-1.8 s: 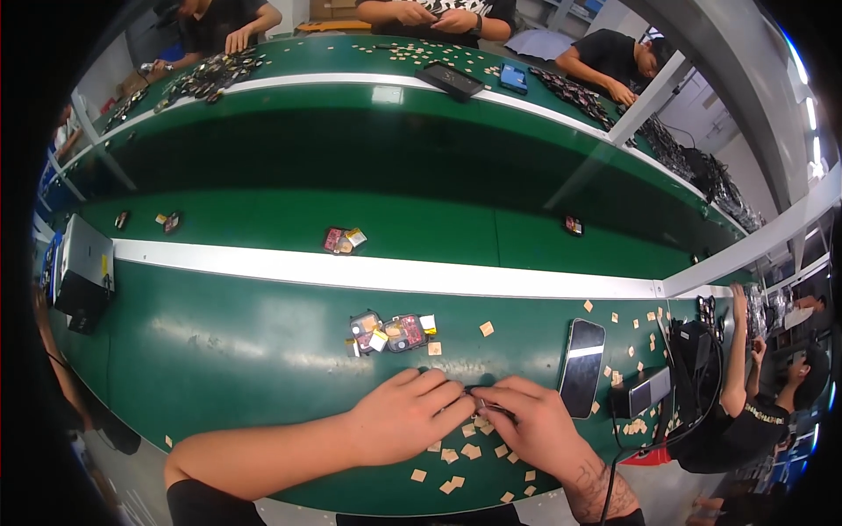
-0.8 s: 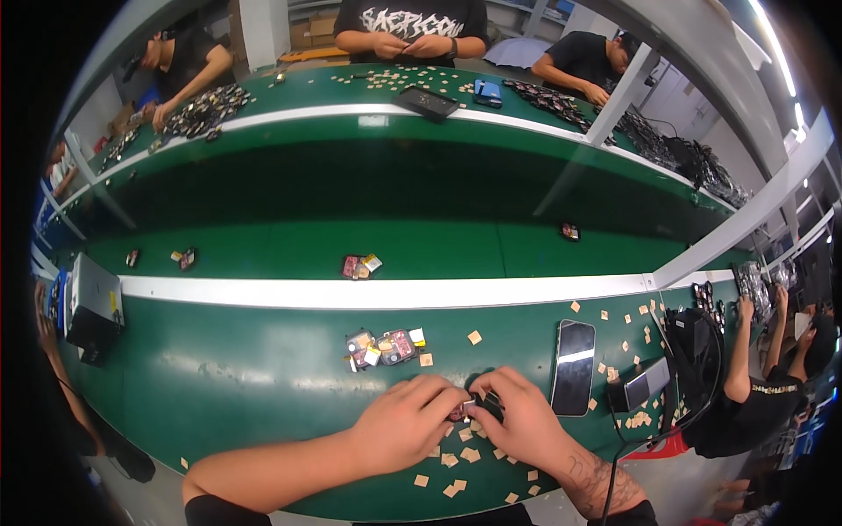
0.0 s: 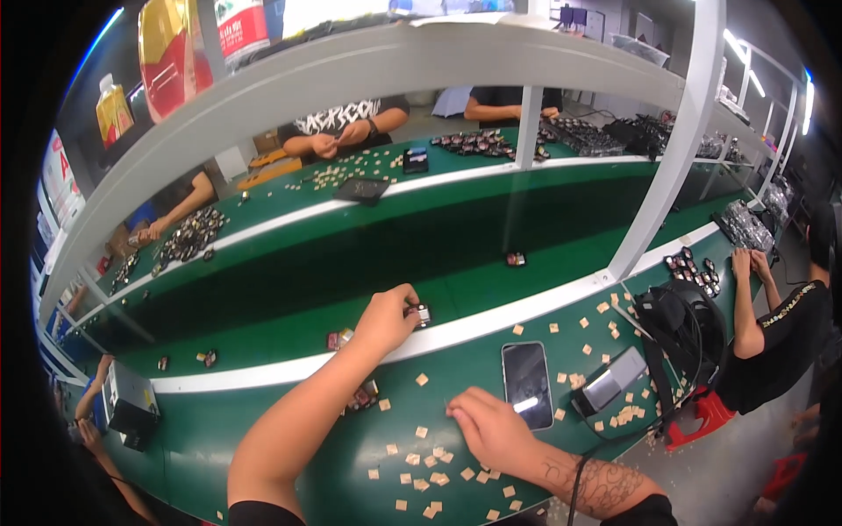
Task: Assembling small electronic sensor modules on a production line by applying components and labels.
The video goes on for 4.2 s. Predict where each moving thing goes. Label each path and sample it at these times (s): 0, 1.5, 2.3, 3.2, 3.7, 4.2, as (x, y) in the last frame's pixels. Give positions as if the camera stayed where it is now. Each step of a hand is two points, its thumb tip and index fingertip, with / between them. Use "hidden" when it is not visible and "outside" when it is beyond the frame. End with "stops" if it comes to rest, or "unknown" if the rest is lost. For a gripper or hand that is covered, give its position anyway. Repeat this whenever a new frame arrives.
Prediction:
black sensor module with red circuit board: (418, 316) (450, 286) stops
black sensor module with red circuit board: (339, 339) (438, 436) (423, 444) (415, 438) (405, 446) (401, 435)
left hand: (417, 319)/(412, 306) (428, 456)/(429, 418) (423, 460)/(423, 433) (419, 464)/(423, 445) (423, 461)/(422, 440) (423, 455)/(418, 430)
right hand: (453, 417)/(450, 410) (460, 448)/(450, 434) (441, 446)/(429, 436) (444, 448)/(431, 435) (439, 449)/(434, 438) (434, 436)/(433, 425)

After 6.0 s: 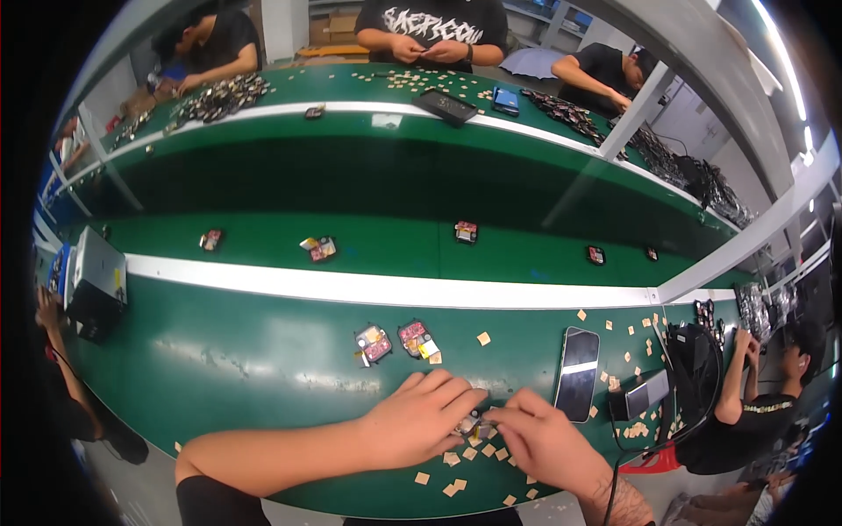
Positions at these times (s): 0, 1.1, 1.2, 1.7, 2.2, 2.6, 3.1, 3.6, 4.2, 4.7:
black sensor module with red circuit board: (474, 423) (468, 423) (465, 423) (462, 420) (459, 422) (459, 423) (469, 424) (510, 419) (533, 247) (533, 247)
black sensor module with red circuit board: (321, 249) (321, 249) (321, 249) (321, 249) (321, 249) (321, 249) (321, 249) (321, 249) (399, 327) (473, 392)
metal tweezers: (492, 422) (496, 422) (499, 423) (476, 429) (487, 434) (489, 439) (495, 428) hidden hidden (502, 385)
left hand: (460, 440)/(478, 394) (445, 445)/(464, 421) (443, 444)/(462, 427) (435, 443)/(454, 429) (447, 446)/(458, 426) (452, 444)/(455, 427) (450, 446)/(464, 422) (470, 419)/(471, 402) (431, 252)/(434, 229) (459, 402)/(486, 377)
right hand: (500, 429)/(496, 419) (480, 428)/(482, 414) (481, 429)/(483, 415) (469, 435)/(466, 417) (466, 433)/(466, 417) (471, 432)/(470, 420) (473, 425)/(476, 404) (478, 416)/(479, 401) (509, 393)/(507, 381) (514, 392)/(505, 385)

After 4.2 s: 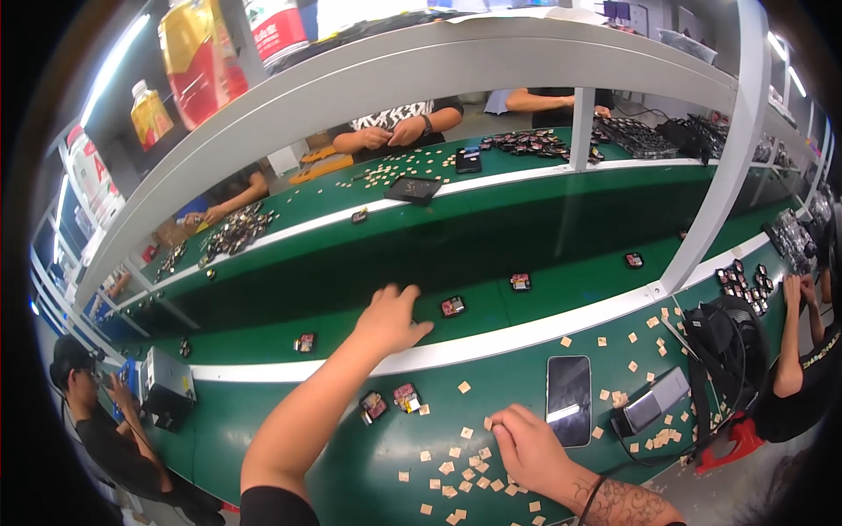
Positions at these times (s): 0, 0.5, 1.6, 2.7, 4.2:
black sensor module with red circuit board: (379, 391) (443, 430) (401, 437) (401, 439) (408, 440)
metal tweezers: hidden (485, 424) (483, 451) hidden (484, 449)
left hand: (417, 324)/(415, 304) (456, 444)/(474, 420) (459, 467)/(468, 431) (462, 467)/(468, 433) (451, 474)/(459, 457)
right hand: (492, 430)/(489, 420) (497, 429)/(489, 424) (499, 459)/(488, 448) (495, 466)/(475, 450) (481, 457)/(470, 444)

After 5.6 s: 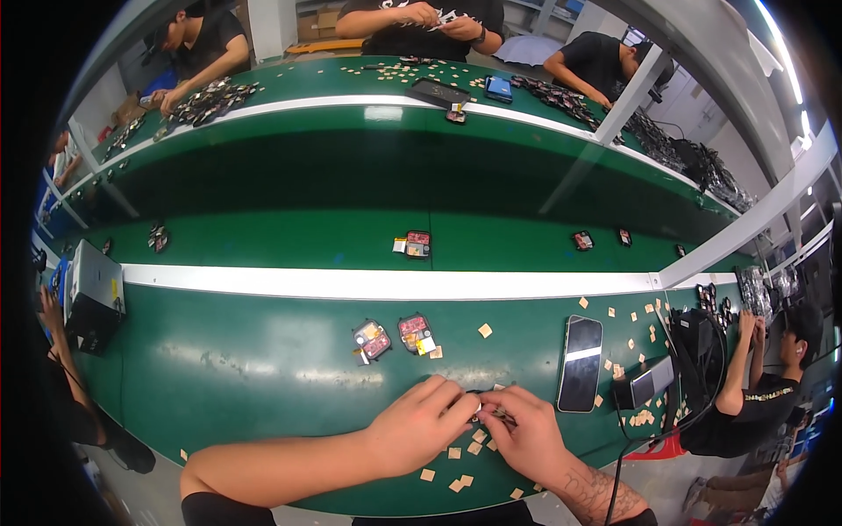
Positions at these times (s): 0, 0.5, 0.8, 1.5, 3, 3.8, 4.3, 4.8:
black sensor module with red circuit board: (475, 406) (499, 419) (563, 452) (428, 207) (521, 211) stops
black sensor module with red circuit board: (417, 243) (417, 243) (417, 243) (417, 243) (465, 383) (460, 385) (454, 389) (453, 387)
metal tweezers: (501, 416) (502, 405) hidden hidden (482, 390) (492, 386) (495, 392) (497, 398)
left hand: (467, 429)/(470, 408) (462, 425)/(472, 401) (466, 409)/(474, 384) (399, 220)/(404, 196) (445, 410)/(459, 398) (439, 414)/(451, 403) (438, 415)/(454, 406) (440, 411)/(470, 397)
right hand: (483, 415)/(480, 398) (481, 400)/(483, 383) (484, 403)/(484, 387) (502, 371)/(491, 365) (500, 403)/(486, 388) (497, 394)/(494, 383) (484, 420)/(481, 410) (486, 410)/(493, 394)

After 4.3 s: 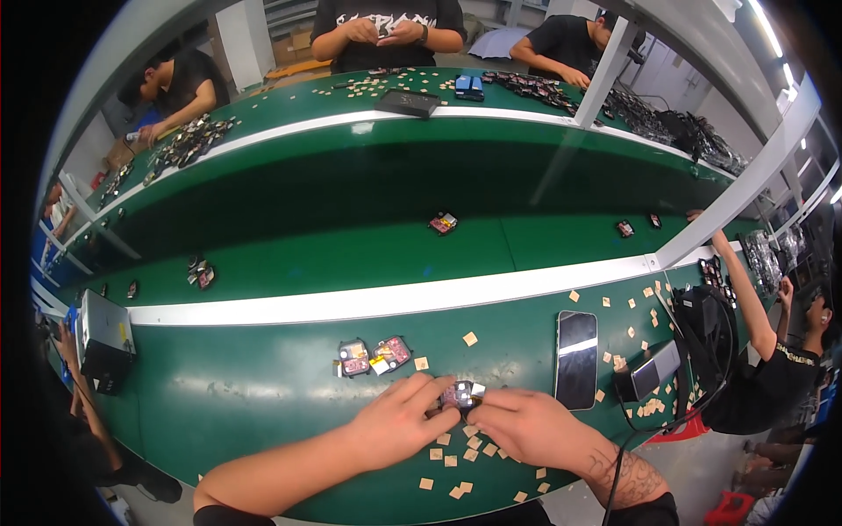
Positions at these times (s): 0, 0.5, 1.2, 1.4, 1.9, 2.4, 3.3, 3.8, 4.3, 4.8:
black sensor module with red circuit board: (455, 396) (454, 395) (454, 396) (454, 396) (455, 395) (457, 397) (450, 401) (448, 402) (455, 394) (462, 295)
metal tweezers: (487, 398) (490, 404) (499, 395) (507, 396) (507, 396) (489, 400) (483, 405) (497, 405) hidden hidden
left hand: (434, 424)/(447, 415) (435, 420)/(463, 405) (434, 423)/(456, 405) (433, 423)/(457, 405) (430, 421)/(464, 399) (435, 418)/(458, 395) (447, 421)/(458, 394) (448, 423)/(458, 393) (449, 416)/(458, 392) (436, 310)/(435, 296)
right hand: (478, 427)/(474, 418) (480, 417)/(485, 400) (479, 407)/(476, 393) (487, 404)/(479, 389) (490, 400)/(480, 386) (474, 405)/(467, 389) (473, 405)/(464, 393) (470, 403)/(469, 394) (476, 395)/(476, 383) (481, 379)/(485, 352)

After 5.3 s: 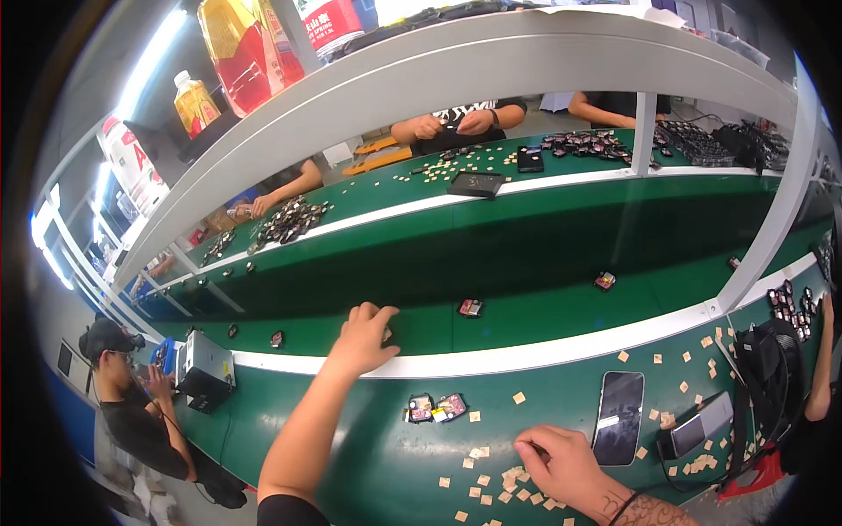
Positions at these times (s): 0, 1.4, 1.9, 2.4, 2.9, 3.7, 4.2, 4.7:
black sensor module with red circuit board: (384, 334) (482, 455) (474, 454) (483, 455) (494, 453) (491, 455) (486, 451) (407, 326)
metal tweezers: hidden (523, 464) (537, 462) (552, 459) (538, 468) (531, 489) hidden hidden
left hand: (397, 347)/(398, 310) (501, 477)/(516, 440) (502, 475)/(511, 428) (496, 481)/(508, 467) (496, 481)/(506, 464) (503, 481)/(501, 464) (498, 478)/(510, 461) (416, 325)/(416, 316)
right hand: (520, 448)/(517, 443) (532, 472)/(528, 464) (517, 455)/(518, 438) (531, 463)/(529, 448) (520, 470)/(517, 455) (523, 480)/(520, 462) (517, 463)/(518, 447) (510, 439)/(513, 410)

